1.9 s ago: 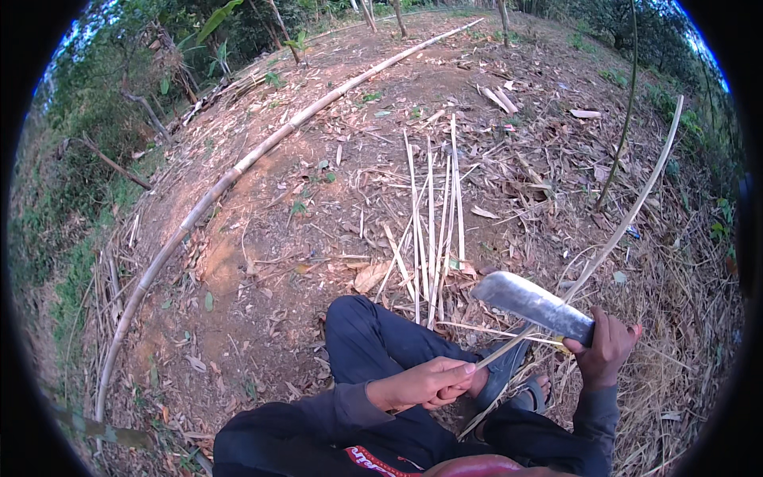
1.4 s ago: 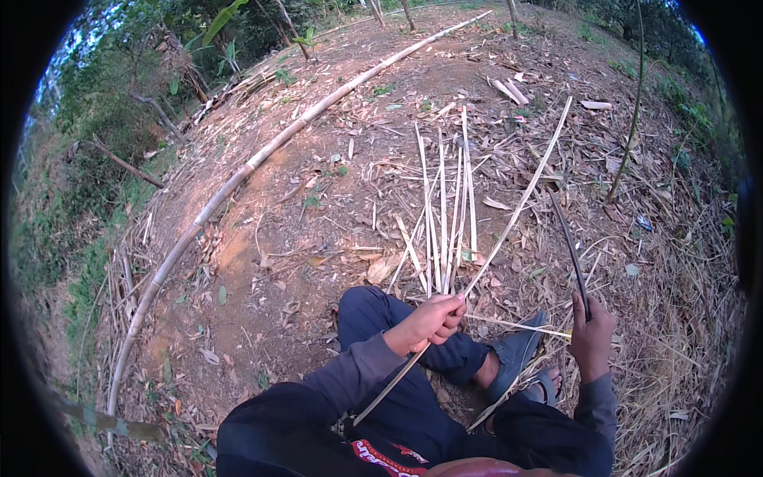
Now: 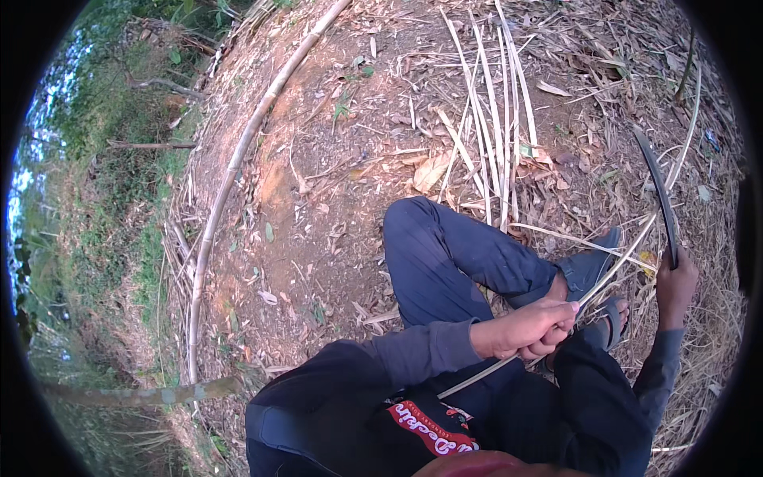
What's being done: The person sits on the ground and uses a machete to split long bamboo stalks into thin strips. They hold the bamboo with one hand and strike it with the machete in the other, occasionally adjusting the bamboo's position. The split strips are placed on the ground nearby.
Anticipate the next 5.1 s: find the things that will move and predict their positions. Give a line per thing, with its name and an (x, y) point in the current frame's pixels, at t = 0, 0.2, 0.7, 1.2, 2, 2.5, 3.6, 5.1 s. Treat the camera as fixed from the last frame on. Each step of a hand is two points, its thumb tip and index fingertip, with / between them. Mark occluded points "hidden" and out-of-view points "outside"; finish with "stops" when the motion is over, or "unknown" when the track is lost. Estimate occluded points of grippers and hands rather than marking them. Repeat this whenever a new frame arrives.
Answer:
machete with a reddish wooden handle: (665, 212) (594, 263) (645, 286) (638, 301) (563, 277) (620, 236) (644, 213) (667, 206)
long thin bamboo strip: (608, 275) (587, 275) (478, 178) (470, 78) (611, 243) (612, 261) (604, 258) (602, 285)
left hand: (577, 301)/(558, 324) (556, 296)/(541, 317) (480, 184)/(479, 200) (462, 80)/(481, 108) (566, 279)/(557, 302) (575, 282)/(557, 306) (521, 314)/(500, 335) (532, 326)/(516, 344)
right hand: (634, 261)/(637, 261) (638, 255)/(643, 258) (630, 297)/(627, 306) (625, 302)/(628, 309) (568, 305)/(597, 250) (627, 271)/(655, 220) (649, 258)/(681, 223) (650, 243)/(677, 217)

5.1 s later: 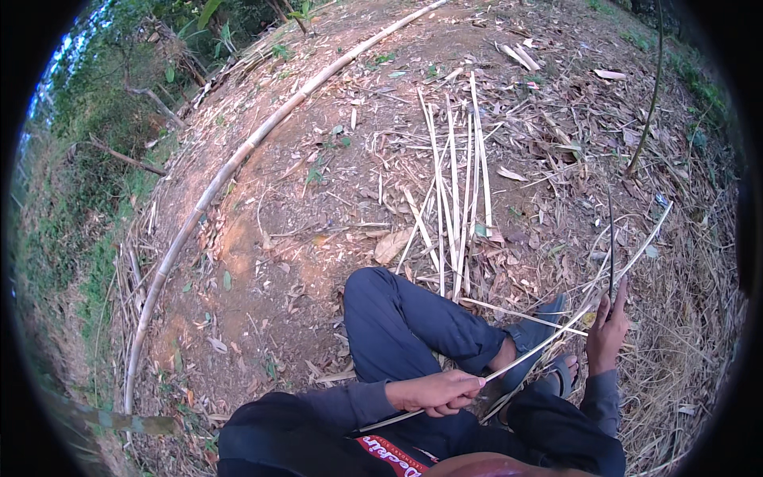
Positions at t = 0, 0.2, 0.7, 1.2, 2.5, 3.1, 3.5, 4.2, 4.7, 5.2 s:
machete with a reddish wooden handle: (612, 270) (520, 328) (614, 272) (518, 328) (545, 289) (544, 298) (557, 307) (598, 296) (547, 273) (509, 319)
long thin bamboo strip: (551, 339) (526, 337) (534, 340) (539, 317) (472, 167) (439, 172) (414, 193) (412, 235) (525, 298) (541, 315)
left hand: (487, 377)/(473, 393) (480, 373)/(468, 391) (454, 388)/(437, 402) (484, 361)/(470, 378) (484, 199)/(494, 213) (476, 227)/(486, 234) (456, 232)/(470, 236) (382, 232)/(382, 219) (505, 311)/(500, 333) (519, 332)/(513, 350)
right hand: (595, 302)/(621, 278) (549, 332)/(584, 292) (603, 306)/(628, 286) (533, 347)/(568, 302) (527, 327)/(533, 314) (528, 337)/(536, 342) (539, 339)/(548, 340) (591, 318)/(602, 313) (548, 320)/(582, 266) (520, 355)/(547, 294)

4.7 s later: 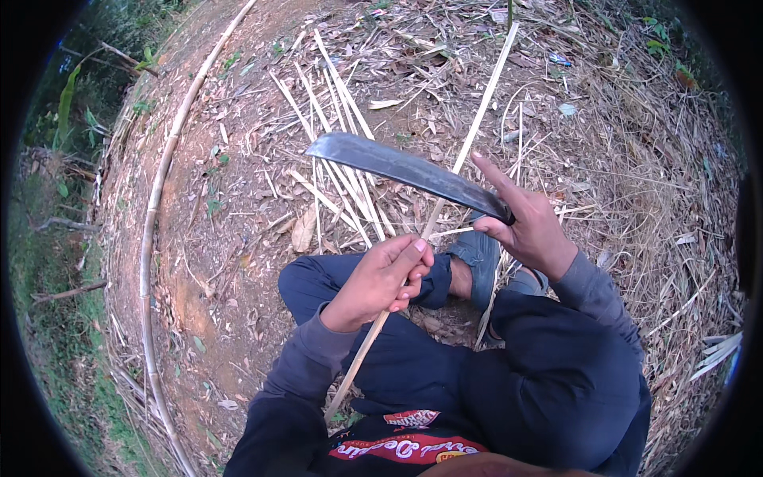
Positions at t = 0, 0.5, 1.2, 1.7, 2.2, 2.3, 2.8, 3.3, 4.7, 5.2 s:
machete with a reddish wooden handle: (441, 184) (425, 250) (474, 231) (555, 170) (519, 171) (475, 206) (475, 239) (519, 222) (472, 229) (508, 178)
long thin bamboo strip: (434, 218) (462, 227) (476, 239) (461, 295) (473, 235) (477, 235) (479, 264) (468, 304) (431, 262) (444, 218)
left hand: (418, 243)/(427, 267) (447, 256)/(451, 277) (440, 298)/(437, 323) (396, 368)/(390, 388) (440, 285)/(446, 300) (455, 261)/(459, 278) (458, 295)/(458, 314) (427, 354)/(427, 371) (389, 333)/(393, 343) (390, 297)/(390, 311)
right hand: (469, 230)/(478, 157) (461, 279)/(452, 204) (500, 247)/(518, 193) (568, 197)/(581, 180) (534, 203)/(547, 171) (494, 238)/(508, 185) (496, 265)/(502, 216) (529, 242)/(549, 204) (491, 247)/(508, 236) (515, 203)/(546, 199)

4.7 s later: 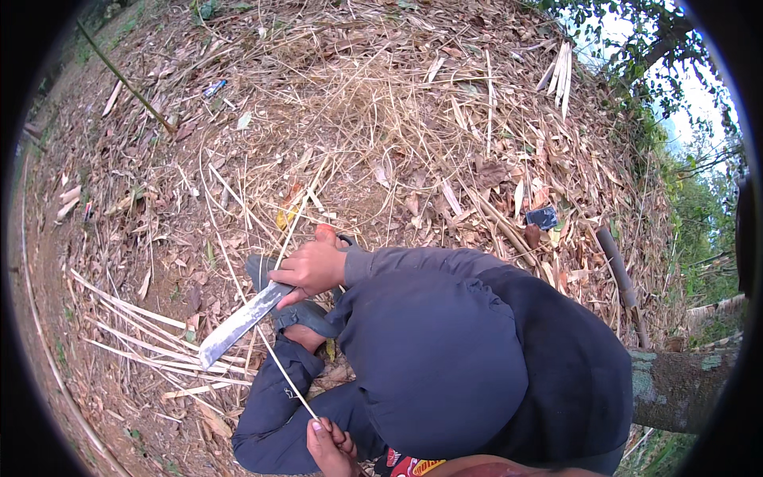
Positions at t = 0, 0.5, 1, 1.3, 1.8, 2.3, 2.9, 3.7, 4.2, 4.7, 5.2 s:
machete with a reddish wooden handle: (262, 303) (226, 255) (170, 234) (258, 268) (274, 246) (176, 208) (218, 310) (193, 311) (199, 322) (193, 341) (231, 256)
long thin bamboo strip: (272, 354) (235, 328) (213, 304) (282, 334) (310, 358) (225, 333) (260, 321) (251, 329) (253, 337) (241, 345) (277, 303)
left hand: (314, 422)/(327, 421) (281, 407)/(294, 411) (260, 392)/(274, 396) (316, 403)/(334, 412) (354, 428)/(371, 430) (276, 386)/(282, 378) outside outside outside unknown
right hand: (285, 297)/(291, 270) (249, 264)/(269, 224) (194, 248)/(218, 194) (275, 259)/(293, 229) (285, 230)/(304, 208) (163, 199)/(193, 235) (227, 313)/(248, 324) (213, 321)/(232, 331) (213, 323)/(234, 333) (211, 351)/(230, 359) (233, 265)/(251, 280)

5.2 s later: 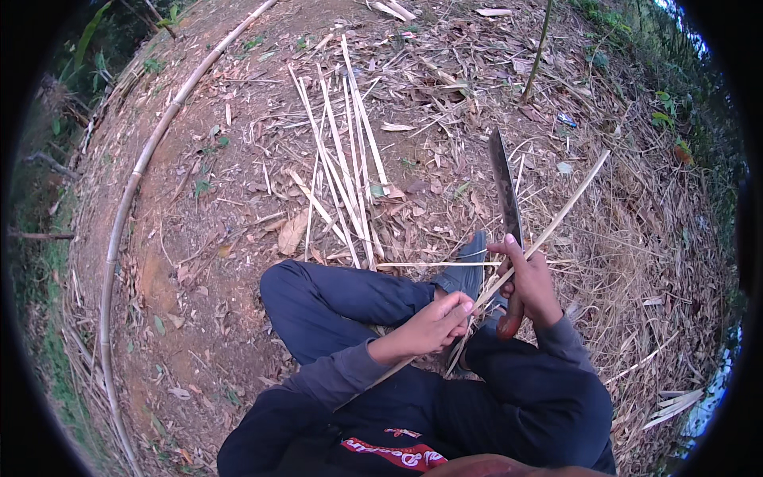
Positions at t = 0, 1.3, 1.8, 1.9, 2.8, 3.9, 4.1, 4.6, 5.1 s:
machete with a reddish wooden handle: (513, 230) (456, 284) (529, 246) (554, 233) (465, 305) (473, 253) (512, 222) (522, 228) (530, 239)
long thin bamboo strip: (495, 287) (493, 270) (474, 309) (465, 325) (491, 287) (451, 308) (439, 325) (405, 268) (532, 355)
left hand: (469, 306)/(474, 319) (466, 296)/(470, 313) (419, 358)/(422, 374) (411, 367)/(413, 383) (460, 323)/(459, 334) (408, 356)/(406, 373) (388, 376)/(386, 391) (376, 332)/(381, 349) (487, 451)/(498, 327)
right hand: (511, 237)/(492, 252) (480, 302)/(497, 243) (531, 275)/(559, 245) (554, 269)/(575, 246) (492, 313)/(507, 262) (500, 273)/(513, 237) (512, 259)/(532, 228) (522, 254)/(533, 234) (520, 268)/(521, 259)

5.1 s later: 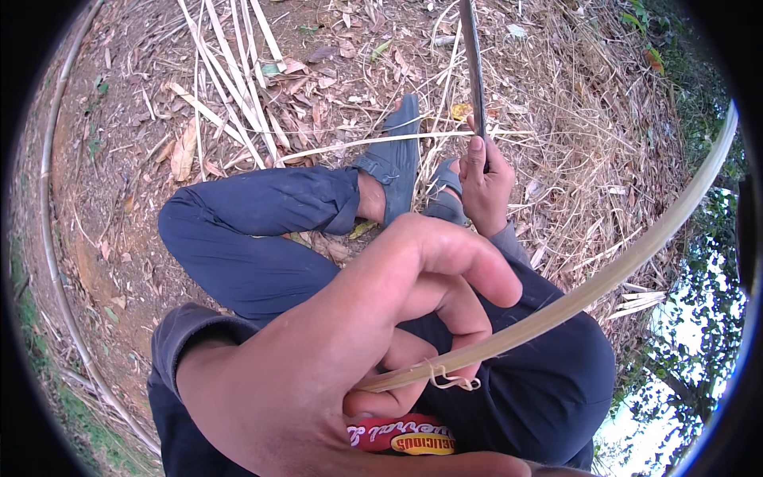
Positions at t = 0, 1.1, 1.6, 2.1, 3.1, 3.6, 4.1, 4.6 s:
machete with a reddish wooden handle: (478, 101) (586, 29) (391, 123) (451, 99) (558, 86) (553, 74) (550, 102) (427, 151)
long thin bamboo strip: (525, 330) (412, 106) (405, 142) (435, 162) (433, 195) (432, 197) (430, 214) (417, 169)
left hand: outside/(453, 268) (405, 103)/(430, 126) (393, 151)/(398, 172) (416, 184)/(418, 205) (414, 198)/(416, 221) (418, 207)/(419, 228) (415, 218)/(415, 235) (402, 182)/(409, 198)
right hand: (469, 139)/(468, 127) (582, 97)/(587, 53) (441, 165)/(408, 115) (488, 138)/(481, 96) (573, 114)/(570, 78) (564, 100)/(564, 79) (562, 130)/(564, 112) (464, 175)/(454, 135)

